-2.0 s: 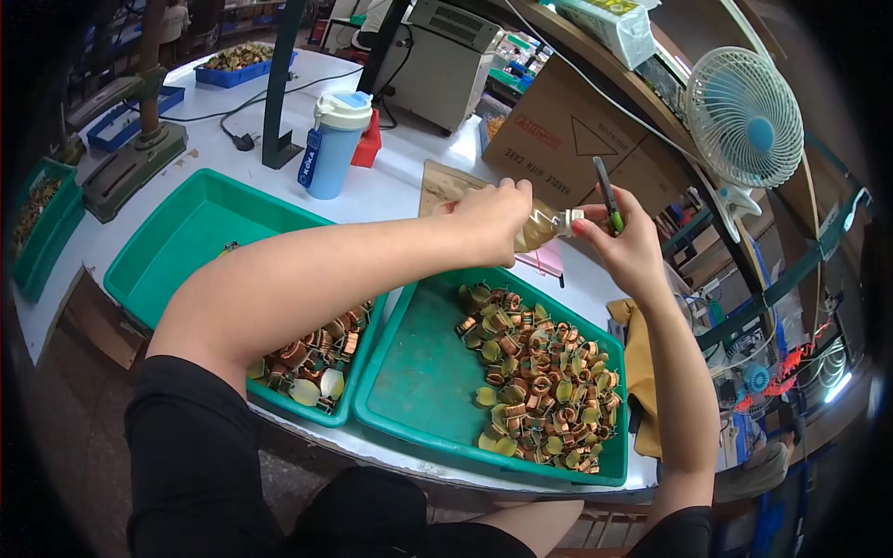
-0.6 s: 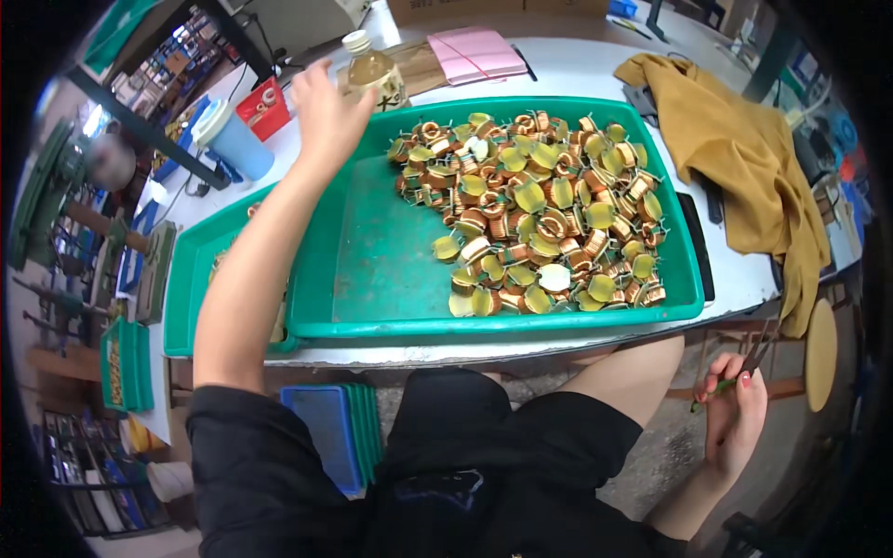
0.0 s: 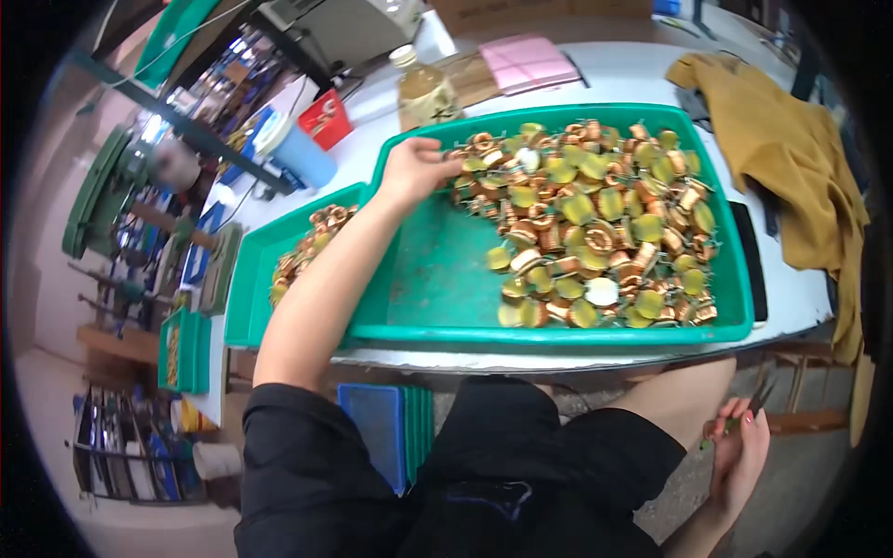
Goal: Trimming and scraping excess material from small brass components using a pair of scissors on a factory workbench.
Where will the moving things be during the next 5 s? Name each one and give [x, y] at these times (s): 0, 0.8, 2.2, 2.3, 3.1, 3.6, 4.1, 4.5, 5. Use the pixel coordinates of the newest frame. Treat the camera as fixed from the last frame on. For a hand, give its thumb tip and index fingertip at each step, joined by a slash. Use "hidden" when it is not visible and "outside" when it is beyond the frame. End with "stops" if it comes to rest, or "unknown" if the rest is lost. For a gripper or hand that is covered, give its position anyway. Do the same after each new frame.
green-handled pliers: [744, 413] [624, 460] [626, 439] [624, 436] [615, 436] [613, 433] [622, 423] [634, 424] [624, 438]
copper coil with yellow base: hidden [510, 383] [582, 421] [582, 423] [588, 428] [587, 423] [598, 412] [596, 417] [598, 427]
left hand: [458, 164]/[438, 151] [518, 402]/[510, 360] [573, 465]/[583, 397] [573, 468]/[584, 399] [575, 466]/[589, 405] [578, 456]/[590, 406] [591, 440]/[599, 393] [579, 398]/[603, 389] [581, 414]/[607, 408]
right hand: [744, 405]/[733, 408] [626, 490]/[594, 448] [602, 451]/[616, 429] [602, 450]/[615, 429] [599, 449]/[609, 433] [601, 446]/[612, 437] [612, 436]/[623, 427] [623, 435]/[631, 422] [609, 446]/[619, 431]

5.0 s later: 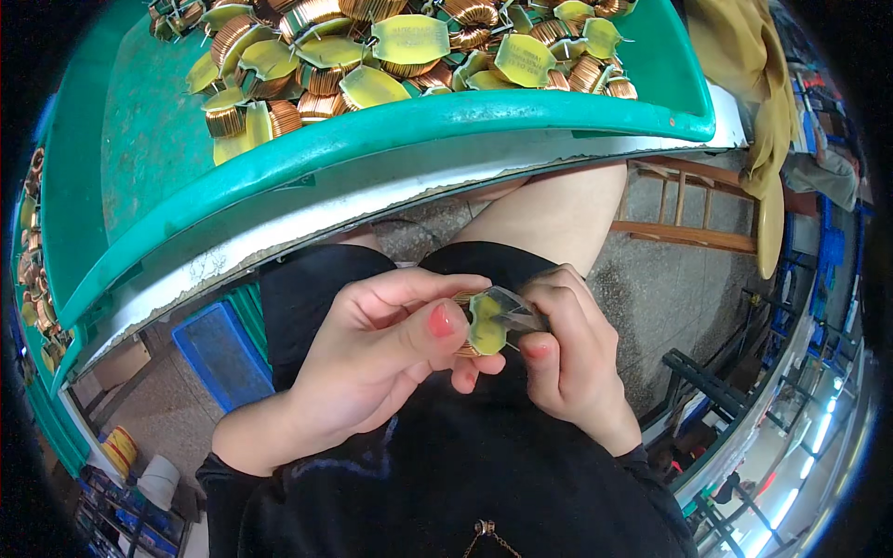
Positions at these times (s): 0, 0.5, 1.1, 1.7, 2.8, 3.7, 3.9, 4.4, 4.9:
green-handled pliers: [525, 315] [520, 315] [516, 302] [525, 275] [530, 317] [611, 261] [571, 280] [552, 285] [547, 287]
copper coil with yellow base: [483, 325] [484, 319] [485, 312] [488, 282] [486, 303] [472, 296] [481, 309] [493, 314] [496, 318]
right hand: [505, 335]/[513, 304] [502, 331]/[515, 302] [499, 322]/[518, 300] [511, 296]/[528, 280] [502, 334]/[526, 297] [608, 301]/[585, 294] [554, 304]/[556, 288] [532, 307]/[544, 283] [529, 307]/[543, 284]

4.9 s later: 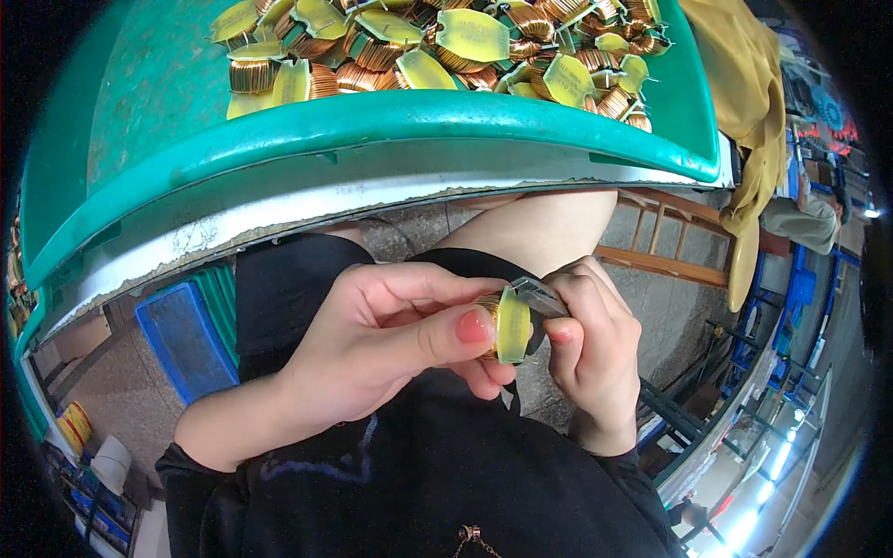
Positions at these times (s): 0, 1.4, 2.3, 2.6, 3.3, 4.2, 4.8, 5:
green-handled pliers: [544, 300] [532, 275] [545, 283] [590, 288] [540, 349] [556, 389] [572, 379] [577, 375]
copper coil with yellow base: [505, 325] [483, 285] [492, 305] [497, 300] [490, 319] [507, 348] [519, 372] [524, 380]
left hand: [485, 324]/[513, 294] [481, 346]/[464, 267] [490, 375]/[484, 281] [492, 375]/[488, 273] [481, 385]/[479, 297] [492, 392]/[486, 344] [507, 406]/[480, 380] [509, 407]/[479, 386]
right hand: [524, 317]/[539, 297] [513, 292]/[535, 283] [510, 299]/[531, 275] [531, 302]/[532, 280] [511, 361]/[518, 309] [528, 376]/[534, 323] [546, 404]/[537, 335] [520, 409]/[526, 334]

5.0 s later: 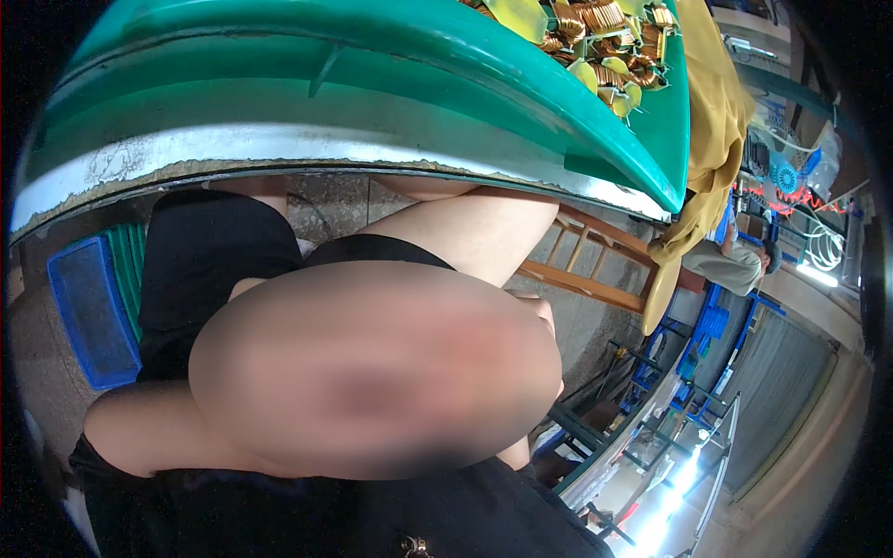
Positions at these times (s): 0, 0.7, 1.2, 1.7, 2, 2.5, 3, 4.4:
green-handled pliers: [532, 379] [546, 368] [524, 328] [565, 299] [516, 265] [440, 250] [430, 247] [419, 292]
copper coil with yellow base: [505, 380] [522, 411] [488, 374] hidden hidden hidden hidden hidden
left hand: [479, 409]/[464, 386] [504, 431]/[498, 418] [478, 408]/[477, 369] unknown
right hand: [481, 412]/[477, 334] [509, 373]/[494, 328] [486, 354]/[483, 301] [588, 312]/[518, 296] [518, 291]/[473, 276] [447, 273]/[437, 260] [434, 277]/[431, 259] [418, 317]/[419, 296]

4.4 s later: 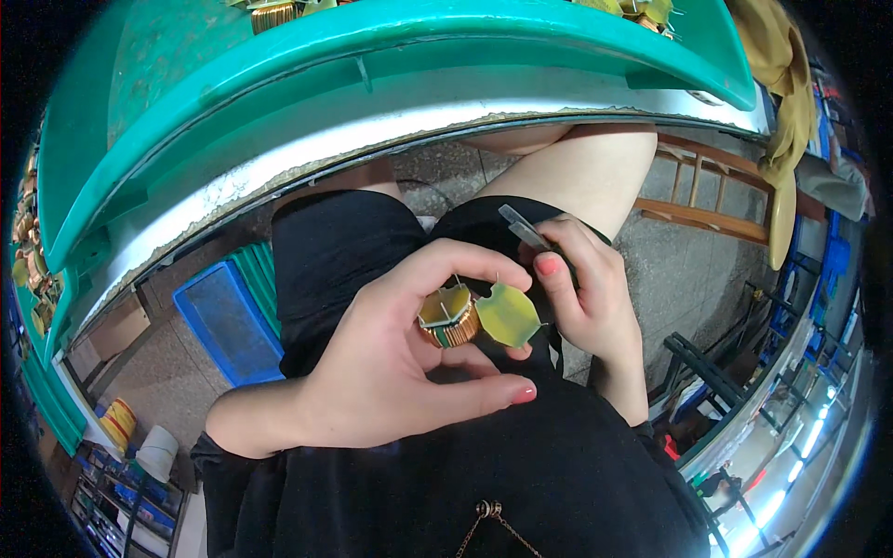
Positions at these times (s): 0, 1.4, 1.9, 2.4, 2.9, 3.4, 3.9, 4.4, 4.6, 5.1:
green-handled pliers: [532, 236] [577, 309] [559, 309] [556, 307] [649, 278] [576, 287] [568, 286] [549, 284] [548, 285] [549, 294]
copper coil with yellow base: [507, 317] [513, 305] [514, 325] [512, 320] [515, 293] [526, 287] [525, 288] [527, 290] [528, 291] [520, 295]
copper coil with yellow base: [446, 315] [430, 306] [433, 323] [434, 322] [440, 288] [465, 268] [456, 268] [461, 268] [463, 268] [448, 293]
left hand: [514, 396]/[519, 268] [502, 378]/[514, 271] [501, 383]/[518, 288] [503, 377]/[513, 292] [517, 361]/[503, 248] [494, 293]/[528, 252] [491, 286]/[523, 251] unknown
right hand: [535, 260]/[533, 240] [559, 330]/[574, 300] [545, 331]/[561, 301] [547, 313]/[571, 296] [558, 304]/[580, 279] [555, 304]/[571, 272] [545, 301]/[565, 269] [539, 300]/[558, 268] [539, 297]/[565, 275] [532, 295]/[566, 281]

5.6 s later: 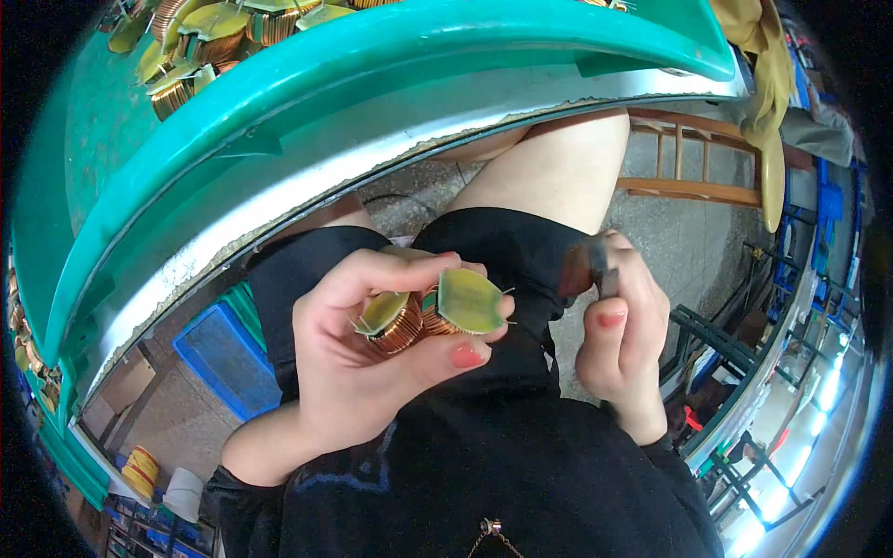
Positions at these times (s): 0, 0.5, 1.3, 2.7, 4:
green-handled pliers: [604, 268] [535, 329] [535, 335] [546, 306] [544, 313]
copper coil with yellow base: [465, 303] [477, 316] [478, 328] [492, 332] [488, 348]
copper coil with yellow base: [391, 319] [403, 322] [398, 334] [411, 332] [408, 338]
left hand: [481, 357]/[452, 264] [486, 369]/[461, 283] [493, 380]/[465, 311] [457, 331]/[501, 300] [461, 325]/[497, 321]
right hand: [518, 318]/[539, 279] [511, 343]/[535, 300] [514, 341]/[545, 300] [535, 321]/[546, 293] [531, 331]/[547, 311]

